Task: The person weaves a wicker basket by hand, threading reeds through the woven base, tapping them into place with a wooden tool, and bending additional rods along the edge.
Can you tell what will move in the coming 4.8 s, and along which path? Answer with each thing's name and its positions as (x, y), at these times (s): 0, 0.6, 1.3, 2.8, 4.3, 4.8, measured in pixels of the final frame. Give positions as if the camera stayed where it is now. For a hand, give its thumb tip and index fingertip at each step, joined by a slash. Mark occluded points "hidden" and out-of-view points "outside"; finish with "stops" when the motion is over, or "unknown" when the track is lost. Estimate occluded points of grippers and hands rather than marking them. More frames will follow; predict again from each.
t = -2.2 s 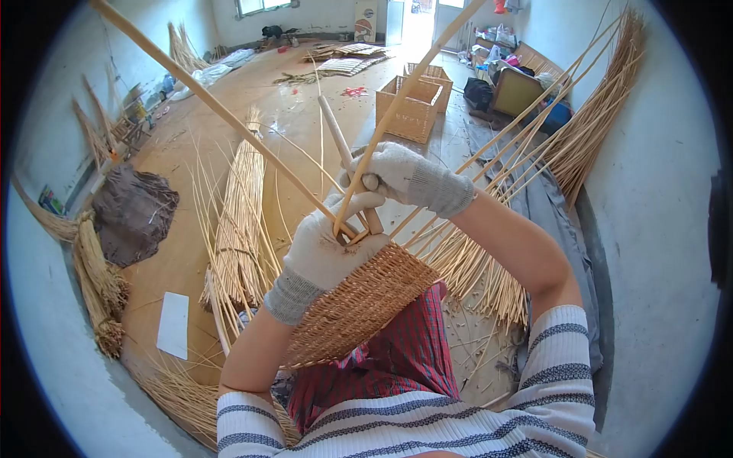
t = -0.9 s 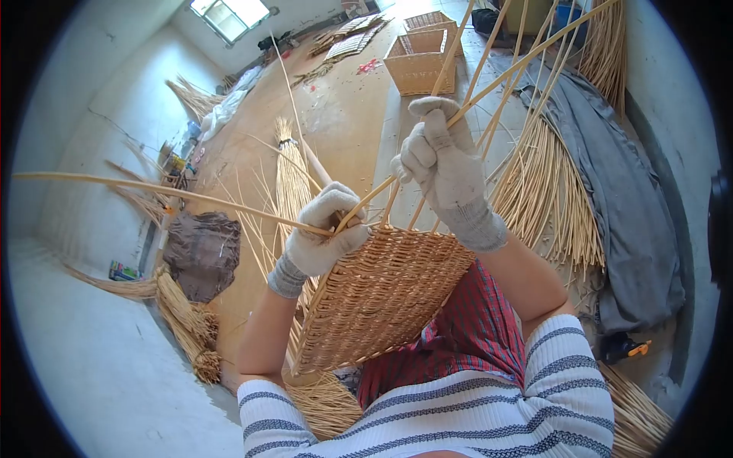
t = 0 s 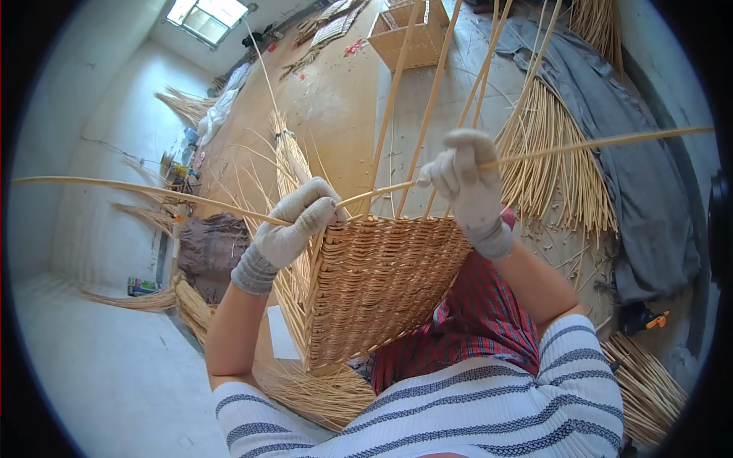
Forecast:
woven wicker basket panel: (378, 284) (378, 286) (385, 282) (390, 292) (365, 292) (332, 329)
left hand: (329, 204)/(337, 216) (334, 214)/(346, 204) (362, 225)/(351, 206) (353, 210)/(349, 202) (334, 234)/(324, 220) (266, 367)/(242, 348)
right hand: (467, 152)/(443, 137) (435, 230)/(416, 225) (420, 265)/(414, 250) (348, 213)/(318, 195) (491, 196)/(488, 181) (436, 170)/(424, 157)

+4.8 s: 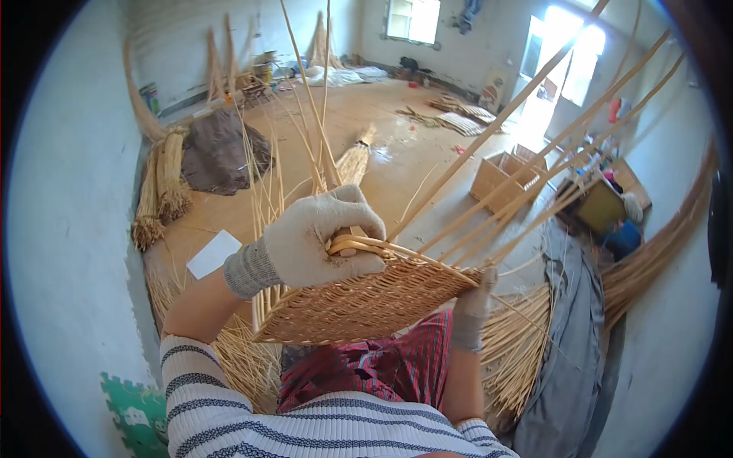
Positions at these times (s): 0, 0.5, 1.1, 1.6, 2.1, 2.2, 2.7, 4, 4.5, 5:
woven wicker basket panel: (366, 295) (375, 249) (375, 239) (386, 235) (369, 235) (372, 235) (379, 231) (384, 233) (389, 240) (391, 234)
left hand: (377, 270)/(376, 242) (322, 202)/(320, 182) (344, 188)/(323, 180) (358, 186)/(347, 185) (349, 185)/(353, 165) (349, 183)/(346, 175) (335, 208)/(345, 177) (367, 191)/(374, 168) (373, 194)/(371, 180) (377, 192)/(374, 179)
right hand: (491, 271)/(486, 260) (500, 205)/(499, 201) (463, 231)/(467, 224) (400, 254)/(393, 256) (332, 103)/(365, 112) (346, 59)/(369, 69) (451, 129)/(452, 112) (386, 111)/(388, 84) (444, 213)/(468, 190) (468, 172)/(511, 146)

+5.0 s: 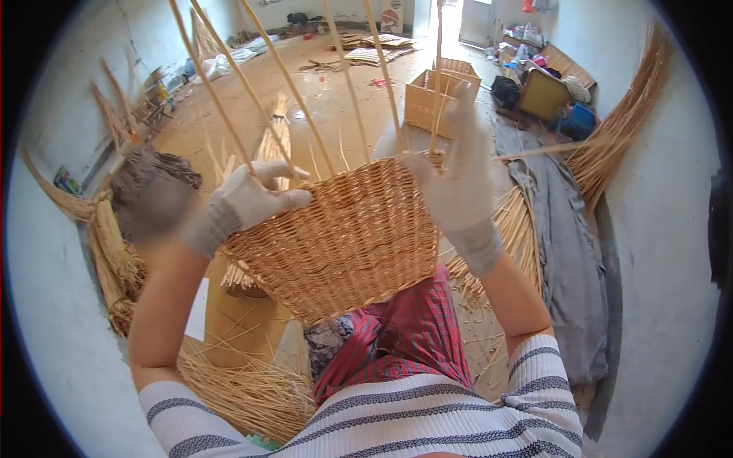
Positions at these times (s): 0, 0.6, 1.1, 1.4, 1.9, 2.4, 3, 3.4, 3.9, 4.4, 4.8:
woven wicker basket panel: (344, 238) (344, 236) (345, 241) (349, 238) (359, 237) (358, 229) (359, 237) (368, 237) (369, 231) (364, 233) (365, 238)
left hand: (306, 200)/(297, 181) (297, 179)/(299, 184) (340, 184)/(316, 190) (338, 174)/(323, 175) (340, 182)/(338, 152) (323, 147)/(333, 166) (363, 164)/(349, 161) (369, 163)/(354, 127) (364, 160)/(359, 158) (386, 163)/(372, 159) (388, 152)/(375, 128)
right hand: (412, 143)/(463, 93) (414, 14)/(395, 11) (461, 146)/(447, 139) (427, 128)/(421, 114) (301, 74)/(315, 64) (453, 119)/(445, 114) (440, 137)/(432, 131) (348, 84)/(348, 72) (357, 17)/outside (481, 132)/(463, 128) (413, 84)/(400, 80)

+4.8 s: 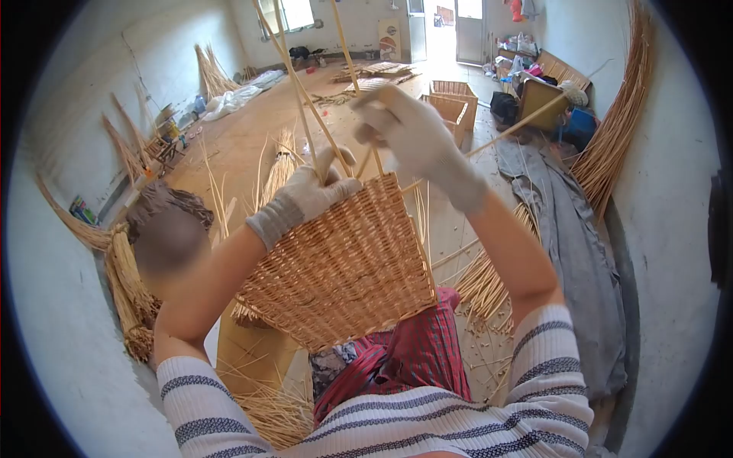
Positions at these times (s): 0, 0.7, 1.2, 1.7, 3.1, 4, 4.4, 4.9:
woven wicker basket panel: (344, 266) (341, 269) (359, 265) (365, 262) (404, 269) (379, 303) (364, 304) (401, 317)
wooden stick: (229, 213) (244, 204) (247, 204) hidden hidden hidden hidden hidden
wooden stick: hidden hidden hidden hidden hidden (512, 417) (502, 412) (501, 232)
left hand: (358, 185)/(348, 163) (363, 191)/(355, 184) (371, 183)/(362, 183) (389, 181)/(371, 188) (432, 191)/(428, 177) (323, 206)/(326, 201) (304, 206)/(303, 199) (373, 265)/(371, 240)
right hand: (364, 120)/(356, 118) (381, 172)/(385, 176) (353, 62)/(341, 34) (472, 155)/(458, 153) (492, 146)/(468, 143) (479, 422)/(495, 421) (503, 405)/(502, 410) (498, 248)/(496, 234)

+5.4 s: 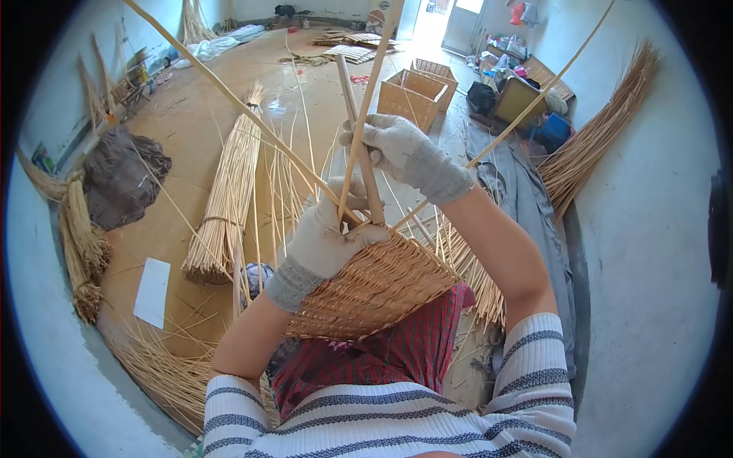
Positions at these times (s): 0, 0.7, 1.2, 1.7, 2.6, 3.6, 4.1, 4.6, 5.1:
woven wicker basket panel: (372, 286) (384, 275) (388, 273) (407, 275) (397, 280) (404, 282) (397, 280) (387, 279) (357, 290)
wooden stick: (237, 286) hidden hidden hidden hidden hidden hidden hidden (439, 225)
wooden stick: (360, 140) (364, 154) (377, 150) hidden hidden hidden hidden hidden hidden
left hand: (383, 235)/(361, 187) (385, 221)/(382, 193) (386, 215)/(387, 204) (387, 200)/(377, 211) (378, 230)/(374, 211) (401, 208)/(393, 201) (402, 216)/(393, 209) (400, 215)/(386, 190) (374, 261)/(359, 227)
right hand: (357, 124)/(346, 131) (459, 117)/(424, 108) (480, 145)/(459, 138) (506, 222)/(491, 220) (438, 285)/(426, 282) (373, 214)/(354, 204) (411, 1)/(427, 4) (476, 217)/(462, 199) (459, 256)/(453, 245)

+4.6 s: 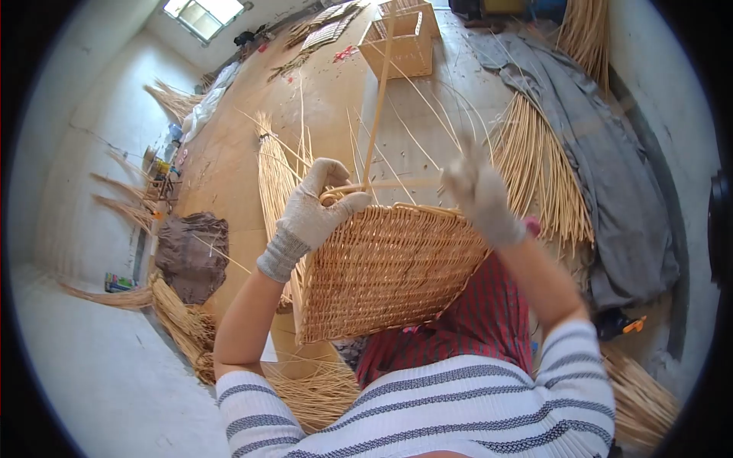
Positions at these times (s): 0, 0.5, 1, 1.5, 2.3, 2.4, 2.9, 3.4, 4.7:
woven wicker basket panel: (384, 269) (372, 284) (370, 329) (379, 271) (369, 283) (367, 283) (376, 278) (363, 283) (388, 275)
wooden stick: hidden (425, 182) (419, 172) (412, 161) (386, 180) (385, 181) (396, 181) (388, 186) (404, 184)
wooden stick: hidden hidden hidden hidden (280, 261) (278, 259) (282, 254) (280, 255) (298, 264)
left hand: (366, 199)/(346, 178) (332, 271)/(305, 245) (273, 441)/(205, 420) (322, 303)/(305, 284) (324, 312)/(316, 295) (325, 310)/(314, 292) (334, 294)/(322, 288) (336, 291)/(325, 278) (367, 287)/(353, 280)
right hand: (475, 146)/(453, 132) (487, 195)/(480, 183) (634, 167)/(600, 148) (477, 187)/(479, 178) (448, 199)/(445, 194) (446, 208)/(444, 194) (447, 236)/(432, 252) (313, 234)/(309, 231) (435, 237)/(427, 238)

